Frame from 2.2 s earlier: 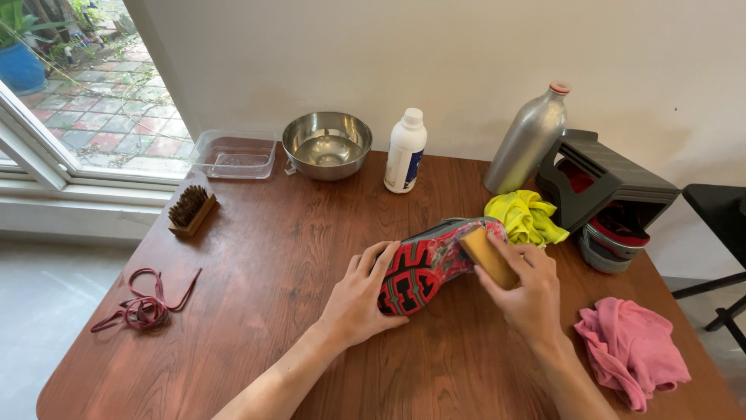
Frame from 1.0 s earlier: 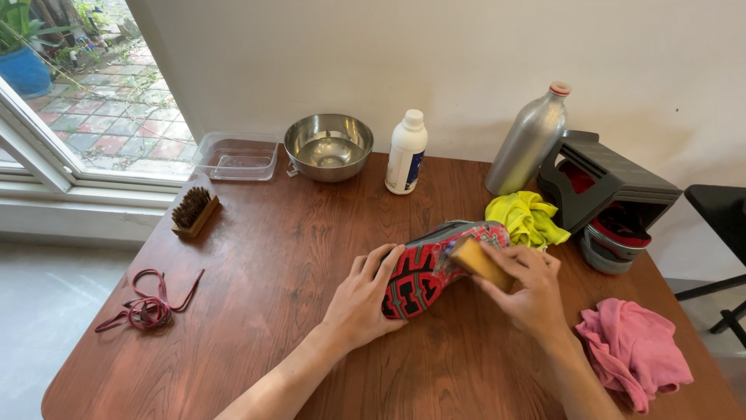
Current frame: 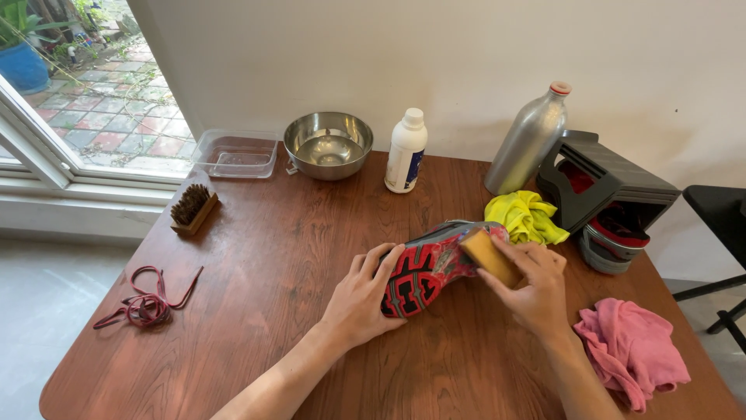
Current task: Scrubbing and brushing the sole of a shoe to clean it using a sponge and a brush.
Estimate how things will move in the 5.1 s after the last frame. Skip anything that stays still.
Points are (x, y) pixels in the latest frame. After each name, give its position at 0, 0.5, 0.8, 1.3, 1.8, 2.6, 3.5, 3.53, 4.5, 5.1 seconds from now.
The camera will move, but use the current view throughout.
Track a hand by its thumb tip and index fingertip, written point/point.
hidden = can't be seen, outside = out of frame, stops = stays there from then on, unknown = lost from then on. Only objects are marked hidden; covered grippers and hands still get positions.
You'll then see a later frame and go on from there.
wooden brush with blue bristles: (490, 258) (491, 258) (475, 279) (500, 255) (498, 251) (475, 273) (478, 266) (473, 273) (462, 277) (514, 245)
right hand: (483, 273)/(496, 239) (481, 273)/(496, 237) (472, 299)/(472, 263) (488, 269)/(509, 238) (488, 264)/(510, 235) (471, 289)/(478, 251) (472, 283)/(480, 246) (468, 291)/(474, 252) (458, 294)/(463, 257) (502, 252)/(527, 228)

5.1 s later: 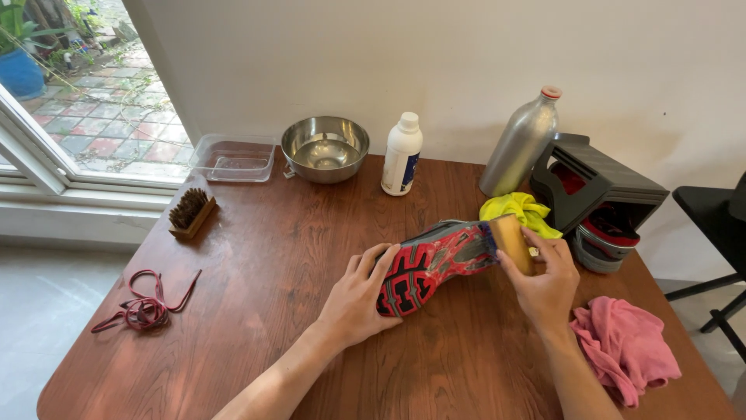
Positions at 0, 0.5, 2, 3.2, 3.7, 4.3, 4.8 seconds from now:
wooden brush with blue bristles: (508, 245) (503, 245) (463, 265) (511, 245) (514, 244) (506, 238) (481, 249)
right hand: (496, 252)/(520, 228) (490, 253)/(515, 229) (460, 276)/(478, 242) (499, 251)/(528, 221) (506, 251)/(530, 222) (506, 252)/(519, 221) (489, 264)/(494, 232)

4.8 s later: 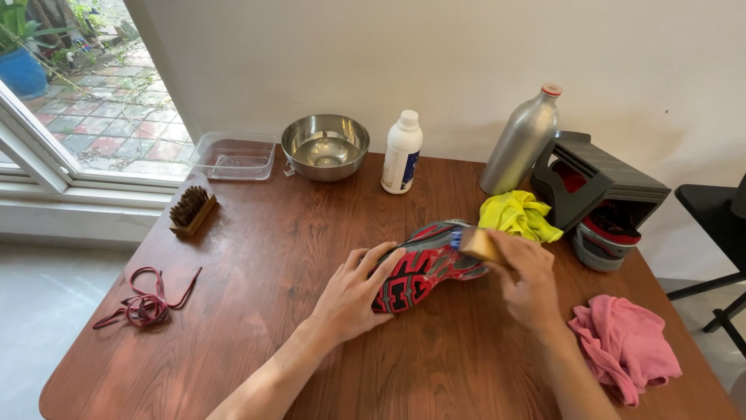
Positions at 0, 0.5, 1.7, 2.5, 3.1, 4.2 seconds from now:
wooden brush with blue bristles: (480, 245) (506, 233) (488, 246) (494, 242) (464, 256) (464, 262)
left hand: (385, 317)/(403, 248) (385, 317)/(400, 246) (386, 315)/(408, 254) (392, 315)/(383, 237) (402, 315)/(383, 238) (400, 323)/(383, 238)
right hand: (488, 260)/(494, 228) (516, 248)/(517, 221) (476, 255)/(495, 229) (480, 253)/(500, 229) (442, 274)/(458, 247) (444, 281)/(456, 251)

